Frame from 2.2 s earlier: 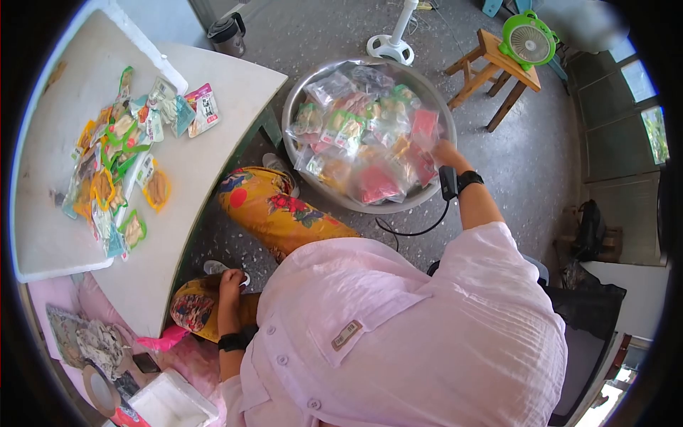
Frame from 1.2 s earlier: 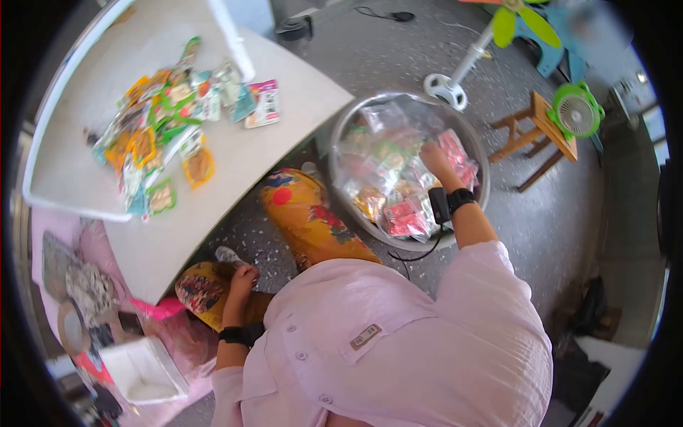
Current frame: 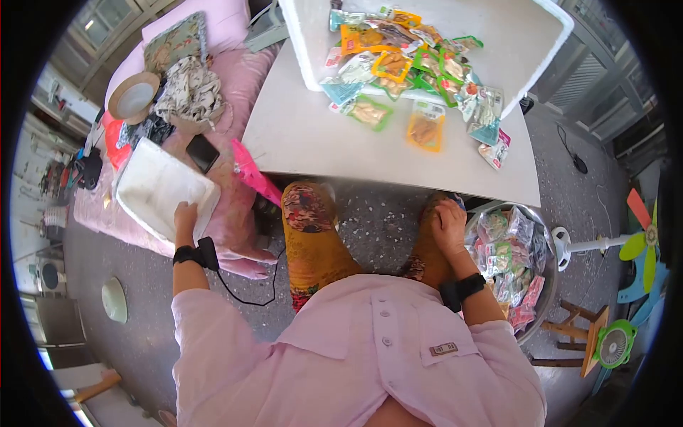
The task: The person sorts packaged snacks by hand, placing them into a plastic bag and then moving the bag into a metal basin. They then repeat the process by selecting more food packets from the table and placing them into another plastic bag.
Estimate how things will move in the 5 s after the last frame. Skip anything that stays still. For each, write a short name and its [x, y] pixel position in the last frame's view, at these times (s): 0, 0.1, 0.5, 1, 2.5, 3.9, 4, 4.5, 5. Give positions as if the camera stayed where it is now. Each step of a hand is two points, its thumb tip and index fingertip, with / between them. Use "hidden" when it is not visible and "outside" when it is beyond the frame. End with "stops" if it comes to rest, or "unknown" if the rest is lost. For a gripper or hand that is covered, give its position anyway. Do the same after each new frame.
clear plastic zip bag: hidden hidden [176, 197] [310, 195] [349, 166] [342, 144] stops
left hand: [194, 203]/[187, 205] [190, 204]/[187, 207] [172, 194]/[171, 195] [280, 170]/[290, 163] [376, 168]/[369, 169] [377, 163]/[366, 160] [379, 166]/[368, 162] [373, 162]/[367, 162] [376, 159]/[363, 160]
right hand: [438, 216]/[439, 208] [438, 216]/[439, 209] [440, 216]/[440, 210] [428, 204]/[429, 199] [376, 152]/[376, 152] [410, 135]/[409, 129] [419, 132]/[419, 128] [403, 143]/[404, 133] [376, 142]/[377, 131]

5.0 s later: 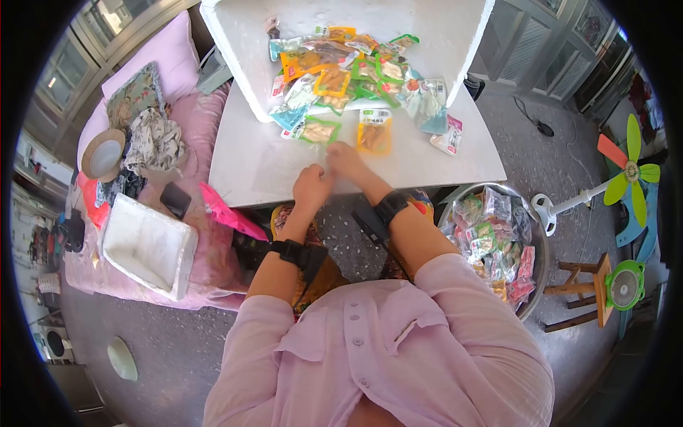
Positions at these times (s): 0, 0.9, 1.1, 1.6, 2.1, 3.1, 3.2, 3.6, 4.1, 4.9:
teal and white snack packet: [432, 107] [432, 107] [432, 107] [432, 107] [431, 105] [371, 162] [365, 165] [370, 170] [372, 173] [371, 180]
left hand: [331, 173]/[320, 177] [320, 176]/[322, 176] [316, 172]/[317, 174] [318, 173]/[314, 176] [320, 175]/[315, 177] [321, 173]/[317, 175] [321, 174]/[317, 176] [322, 174]/[318, 176] [329, 174]/[325, 175] [328, 172]/[325, 174]
right hand: [329, 158]/[329, 147] [316, 161]/[318, 162] [322, 160]/[322, 163] [388, 120]/[387, 116] [439, 113]/[448, 109] [389, 172]/[388, 164] [380, 187]/[381, 175] [386, 175]/[400, 161] [385, 184]/[390, 172] [377, 181]/[382, 172]

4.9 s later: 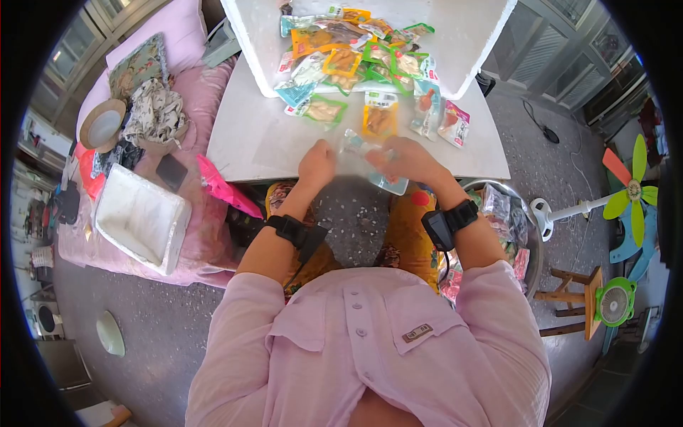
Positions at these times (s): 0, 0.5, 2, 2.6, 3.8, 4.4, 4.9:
clear plastic zip bag: [299, 147] [314, 148] [309, 151] stops
teal and white snack packet: [375, 162] [328, 152] [310, 147] stops
teal and white snack packet: [425, 109] [425, 109] [425, 109] [425, 109] [402, 137] [372, 153] [385, 175]
left hand: [330, 152]/[327, 153] [338, 154]/[335, 155] [404, 376]/[472, 392] [437, 348]/[483, 349] [373, 179]/[376, 178] [363, 173]/[366, 161] [359, 181]/[363, 172]
right hand: [381, 165]/[386, 156] [353, 138]/[353, 135] [440, 106]/[449, 101] [427, 100]/[440, 102] [424, 128]/[421, 112] [390, 171]/[381, 164] [424, 164]/[414, 156]

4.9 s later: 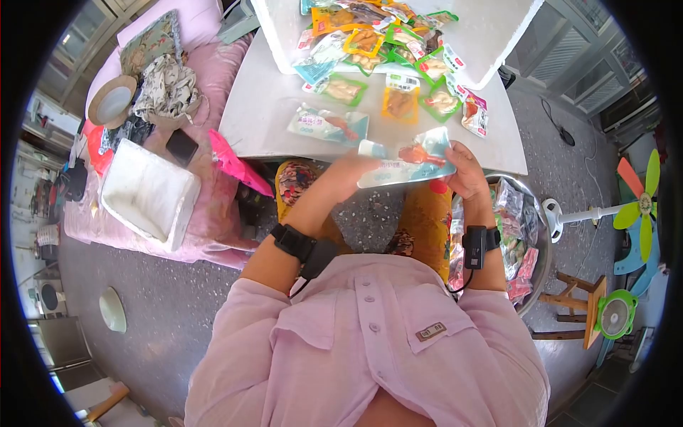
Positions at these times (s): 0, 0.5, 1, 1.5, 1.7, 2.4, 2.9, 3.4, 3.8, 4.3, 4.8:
clear plastic zip bag: [326, 128] [327, 128] [327, 128] [321, 133] [320, 130] [317, 121] [317, 121] [317, 121] [317, 121] [317, 121] [306, 127]
teal and white snack packet: [328, 125] [325, 125] [321, 124] [311, 138] [306, 140] [313, 121] [313, 121] [313, 121] [313, 121] [313, 121] [293, 136]
teal and white snack packet: [407, 158] [419, 146] [392, 144] [331, 124] [328, 124] hidden hidden [295, 107] [295, 107] [295, 107] [310, 109]
teal and white snack packet: [320, 59] [320, 59] [320, 59] [320, 59] [320, 59] [329, 50] [329, 51] [311, 73] [337, 113] [375, 149] [408, 142]
left hand: [377, 163]/[382, 154] [359, 152]/[354, 134] [347, 145]/[344, 146] [346, 140]/[342, 138] [346, 146]/[342, 146] [331, 72]/[320, 53] [327, 65]/[319, 47] [298, 61]/[315, 68] [315, 108]/[345, 107] [373, 161]/[379, 134] [352, 141]/[340, 134]
right hand: [446, 150]/[436, 142] [447, 151]/[443, 144] [415, 147]/[411, 139] [359, 137]/[356, 132] [363, 139]/[361, 138] [375, 130]/[377, 126] [376, 130]/[377, 128] [385, 116]/[385, 115] [384, 110]/[382, 102] [411, 167]/[398, 157] [432, 150]/[430, 140]

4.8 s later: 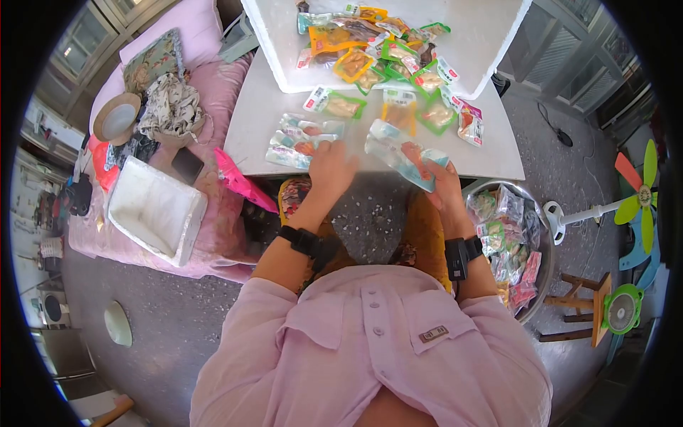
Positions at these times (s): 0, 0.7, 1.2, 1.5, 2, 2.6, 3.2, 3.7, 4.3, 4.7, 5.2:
clear plastic zip bag: [308, 145] [309, 142] [305, 139] [309, 141] [306, 141] [302, 143] [325, 152] [320, 129] [392, 188] [426, 240] [495, 225]
teal and white snack packet: [297, 155] [296, 153] [292, 150] [294, 154] [289, 154] [281, 154] [327, 157] [320, 129] [392, 187] [432, 244] [504, 226]
teal and white snack packet: [407, 156] [387, 151] [383, 153] [369, 149] [330, 136] [306, 133] hidden hidden hidden hidden hidden
left hand: [353, 157]/[341, 151] [340, 157]/[335, 154] [336, 152]/[330, 154] [343, 156]/[338, 157] [338, 159]/[333, 160] [328, 156]/[325, 149] [340, 134]/[340, 129] [323, 99]/[322, 97] [351, 146]/[349, 141] [388, 216]/[391, 213] [406, 185]/[408, 182]
right hand: [429, 162]/[427, 153] [408, 148]/[406, 142] [407, 150]/[404, 145] [391, 144]/[386, 137] [352, 145]/[346, 145] [347, 146]/[348, 152] [335, 171]/[335, 177] [361, 155]/[361, 155] [399, 175]/[404, 170] [419, 233]/[419, 228] [487, 218]/[486, 216]

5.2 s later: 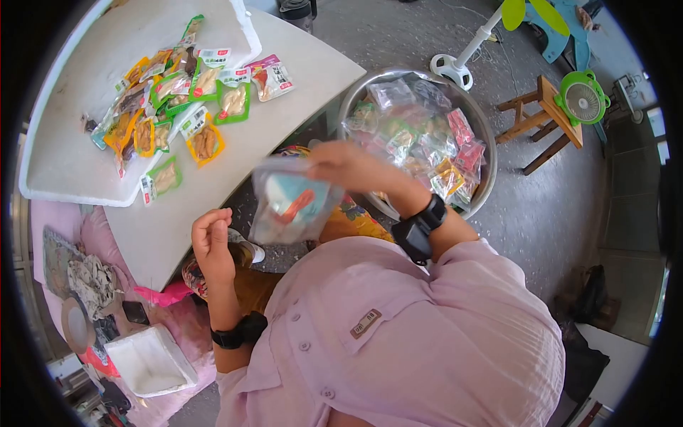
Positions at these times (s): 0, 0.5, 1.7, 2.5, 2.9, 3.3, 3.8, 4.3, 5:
clear plastic zip bag: [293, 201] [445, 141] [408, 159] [388, 177] stops
clear plastic zip bag: hidden hidden hidden hidden hidden [145, 358] [171, 285] [206, 260] [208, 244]
left hand: [220, 221]/[221, 215] [243, 245]/[243, 245] [254, 251]/[253, 248] [152, 344]/[147, 348] [165, 353]/[167, 355] [148, 362]/[151, 362] [182, 280]/[184, 281] [198, 254]/[191, 253] [185, 270]/[187, 264]
right hand: [312, 174]/[315, 170] [455, 132]/[459, 134] [428, 131]/[427, 132] [282, 180]/[275, 174] [279, 182]/[272, 176] [280, 182]/[274, 176] [240, 229]/[238, 220] [214, 227]/[216, 230] [221, 210]/[223, 214]

